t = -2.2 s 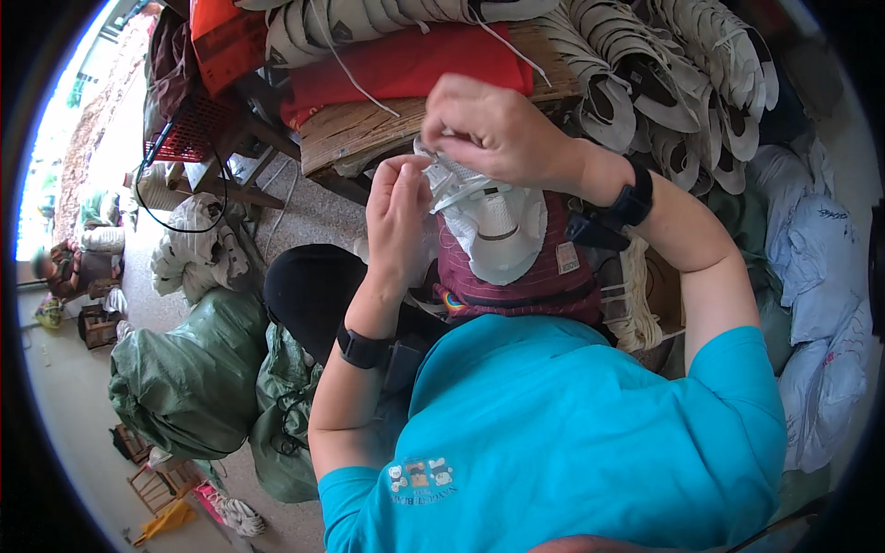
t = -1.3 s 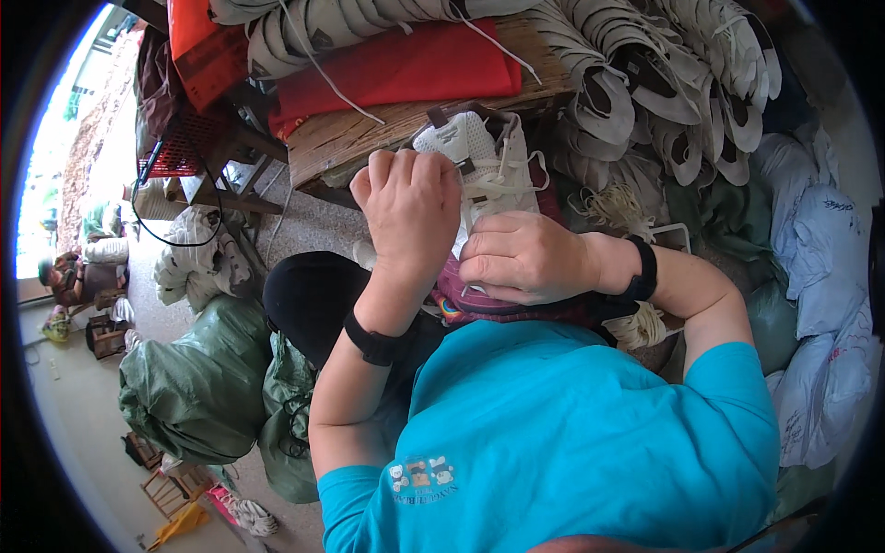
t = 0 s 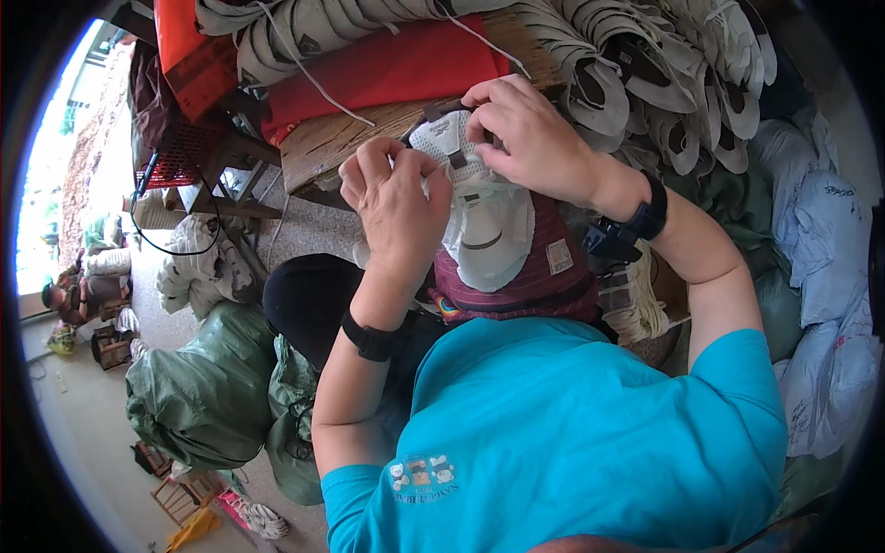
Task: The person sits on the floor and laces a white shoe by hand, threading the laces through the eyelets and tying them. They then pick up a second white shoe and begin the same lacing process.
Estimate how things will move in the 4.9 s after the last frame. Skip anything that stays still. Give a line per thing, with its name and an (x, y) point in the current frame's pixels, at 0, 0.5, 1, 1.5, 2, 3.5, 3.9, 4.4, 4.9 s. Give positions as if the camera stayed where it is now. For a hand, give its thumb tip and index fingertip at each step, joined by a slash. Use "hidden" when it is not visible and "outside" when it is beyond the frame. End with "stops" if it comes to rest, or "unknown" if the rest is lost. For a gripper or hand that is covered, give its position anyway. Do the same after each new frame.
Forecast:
white shoelace: (473, 184) (470, 179) (470, 179) (461, 172) stops
left hand: (434, 173)/(427, 168) (417, 173)/(404, 165) (420, 179)/(414, 174) (289, 196)/(292, 193) (245, 214)/(258, 221) (394, 206)/(397, 216) (386, 204)/(393, 205) (232, 224)/(237, 207) (267, 206)/(278, 197)
right hand: (483, 142)/(482, 133) (511, 87)/(515, 80) (507, 84)/(507, 94) (567, 94)/(555, 77) (507, 164)/(509, 149) (656, 43)/(637, 37) (659, 39)/(644, 34) (741, 57)/(730, 46) (530, 145)/(528, 130)

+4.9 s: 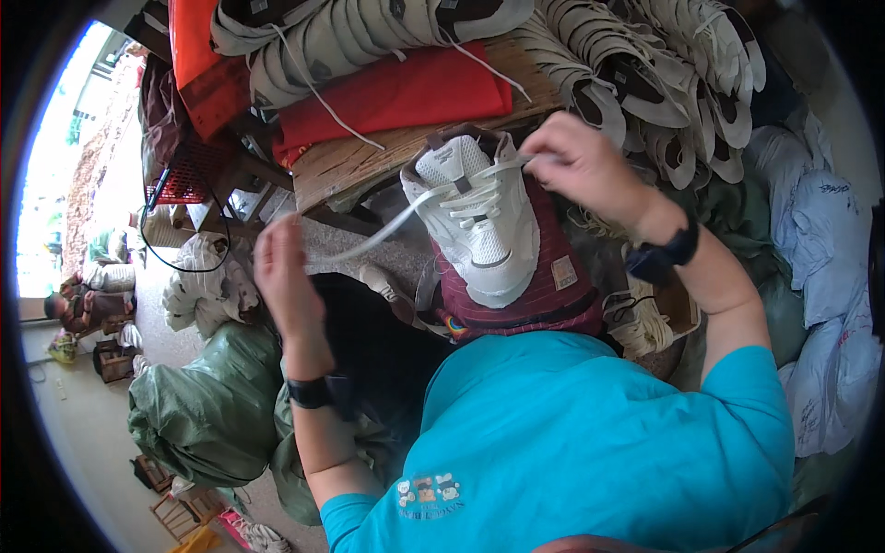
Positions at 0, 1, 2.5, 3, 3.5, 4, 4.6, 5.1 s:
white shoelace: (469, 196) (484, 199) (505, 180) (502, 176) (471, 199) (472, 200) (471, 205) (478, 198)
left hand: (280, 225)/(291, 217) (468, 186)/(459, 186) (401, 238)/(403, 238) (316, 233)/(320, 217) (249, 288)/(246, 271) (405, 200)/(417, 196) (423, 214)/(431, 222) (442, 204)/(431, 208)
right hand: (534, 166)/(531, 151) (491, 174)/(504, 172) (581, 176)/(583, 181) (650, 118)/(640, 109) (633, 133)/(624, 124) (520, 168)/(519, 171) (512, 179)/(511, 171) (519, 169)/(521, 165)

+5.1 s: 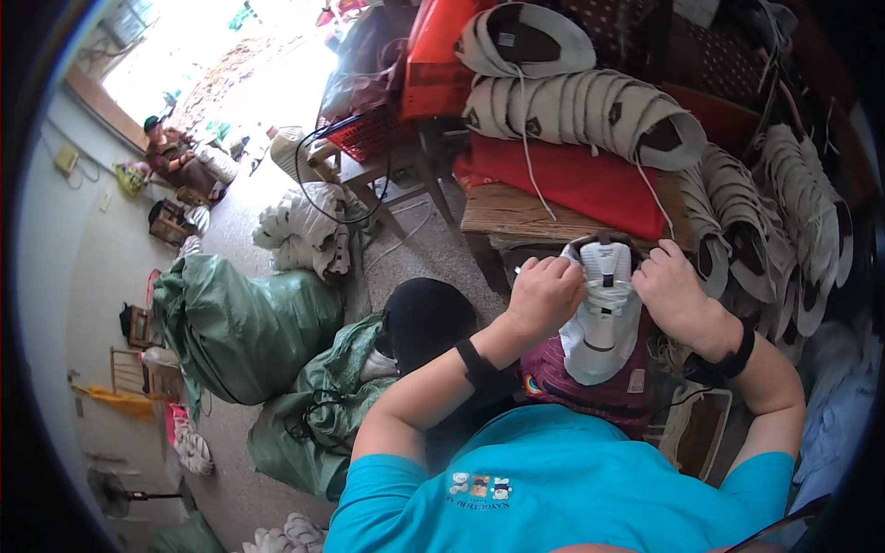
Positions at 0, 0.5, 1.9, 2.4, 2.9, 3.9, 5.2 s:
left hand: (578, 284)/(570, 283) (578, 279)/(581, 260) (632, 251)/(627, 252) (644, 221)/(651, 236) (514, 210)/(528, 203) (530, 245)/(533, 244) (542, 244)/(540, 245)
right hand: (643, 285)/(646, 283) (650, 281)/(648, 267) (644, 249)/(646, 257) (634, 211)/(607, 212) (652, 206)/(635, 205) (658, 259)/(653, 256) (660, 261)/(657, 254)

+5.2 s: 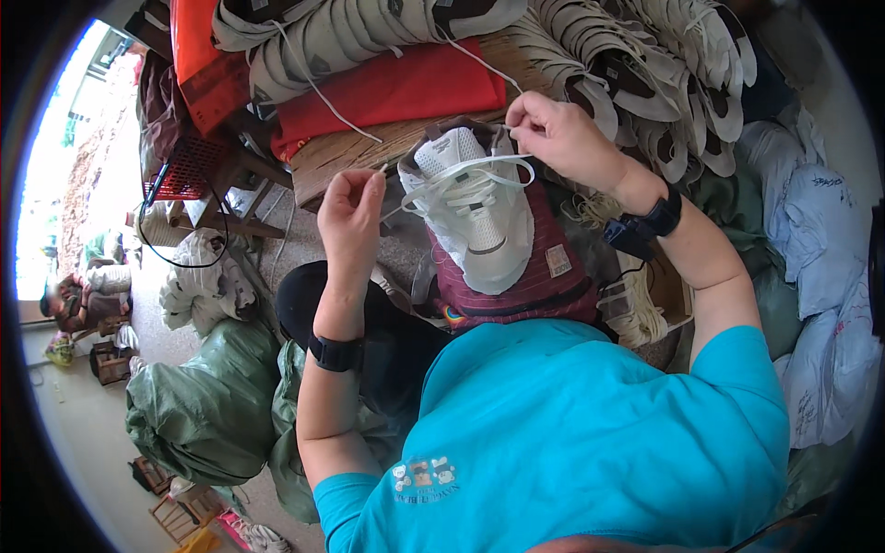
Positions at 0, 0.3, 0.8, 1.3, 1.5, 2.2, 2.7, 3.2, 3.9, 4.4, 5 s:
left hand: (374, 176)/(375, 178) (399, 193)/(393, 199) (405, 188)/(392, 191) (403, 177)/(389, 166) (416, 187)/(410, 166) (377, 171)/(372, 173) (395, 213)/(386, 213) (440, 315)/(433, 307) (446, 323)/(440, 312) (423, 310)/(428, 303) (388, 197)/(390, 175)
right hand: (518, 127)/(511, 121) (512, 145)/(511, 139) (513, 146)/(494, 130) (508, 152)/(504, 144) (499, 148)/(501, 147) (482, 115)/(484, 110) (514, 168)/(519, 164) (553, 184)/(552, 178) (557, 198)/(558, 194) (531, 186)/(531, 176) (492, 116)/(477, 138)

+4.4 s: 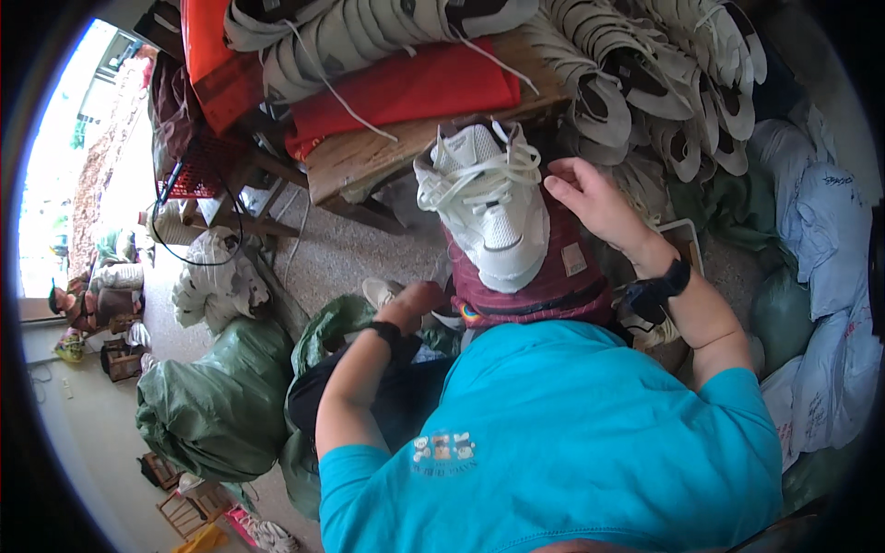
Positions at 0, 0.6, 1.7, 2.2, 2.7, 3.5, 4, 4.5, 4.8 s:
white shoe upper: (488, 203) (481, 204) (526, 85) outside (415, 26) outside outside hidden hidden
white shoelace: (480, 177) (480, 177) (494, 82) outside (356, 55) hidden hidden hidden hidden
white shoe upper: hidden hidden (427, 281) (427, 281) (427, 281) (427, 281) (427, 281) (453, 282) (461, 291)
off-white shoelace: (340, 100) (340, 100) (340, 100) (340, 100) (324, 57) hidden hidden hidden hidden
left hand: (437, 308)/(443, 301) (404, 193)/(407, 172) (340, 200)/(345, 187) (288, 134)/(290, 131) (343, 58)/(354, 60) (340, 106)/(354, 103) (412, 231)/(419, 231) (448, 308)/(447, 299) (461, 328)/(462, 321)
right hand: (547, 183)/(547, 174) (508, 114)/(493, 136) outside outside (366, 42)/(353, 62) outside outside (421, 17)/(418, 4) (525, 112)/(518, 105)

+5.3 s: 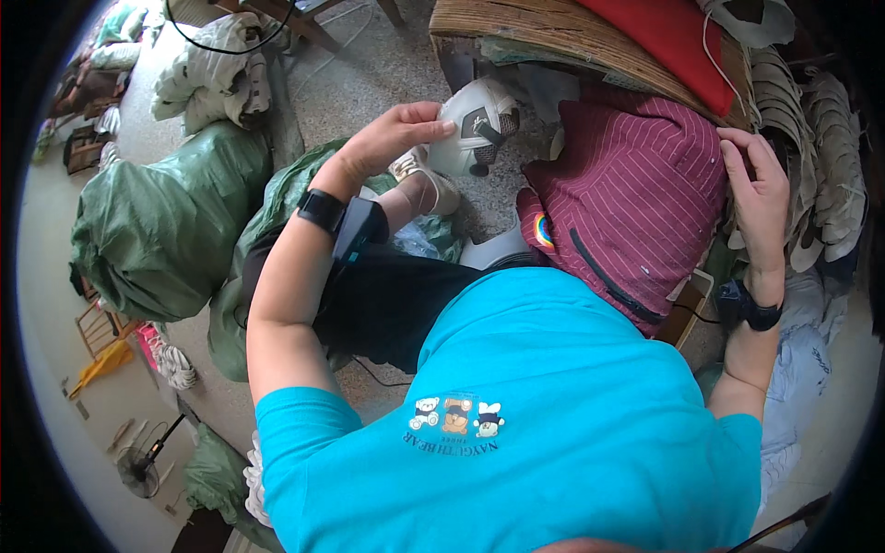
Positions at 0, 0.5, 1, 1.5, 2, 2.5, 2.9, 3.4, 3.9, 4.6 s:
white shoe upper: (473, 127) (479, 149) (371, 89) (136, 89) (114, 121) (725, 182) (658, 188) (640, 187) (631, 173) (639, 174)
left hand: (453, 126)/(462, 133) (458, 143)/(465, 142) (371, 92)/(368, 82) (117, 108)/(119, 95) (57, 220)/(56, 175) outside/(667, 1) (651, 159)/(611, 63) (645, 139)/(613, 76) (625, 161)/(588, 70) (627, 163)/(598, 86)
right hand: (728, 145)/(726, 130) (705, 138)/(703, 110) (698, 149)/(708, 123) (677, 136)/(687, 109) (656, 134)/(660, 105) (731, 230)/(706, 156) (680, 219)/(667, 200) (663, 135)/(677, 101) (643, 276)/(646, 276) (678, 273)/(677, 275)

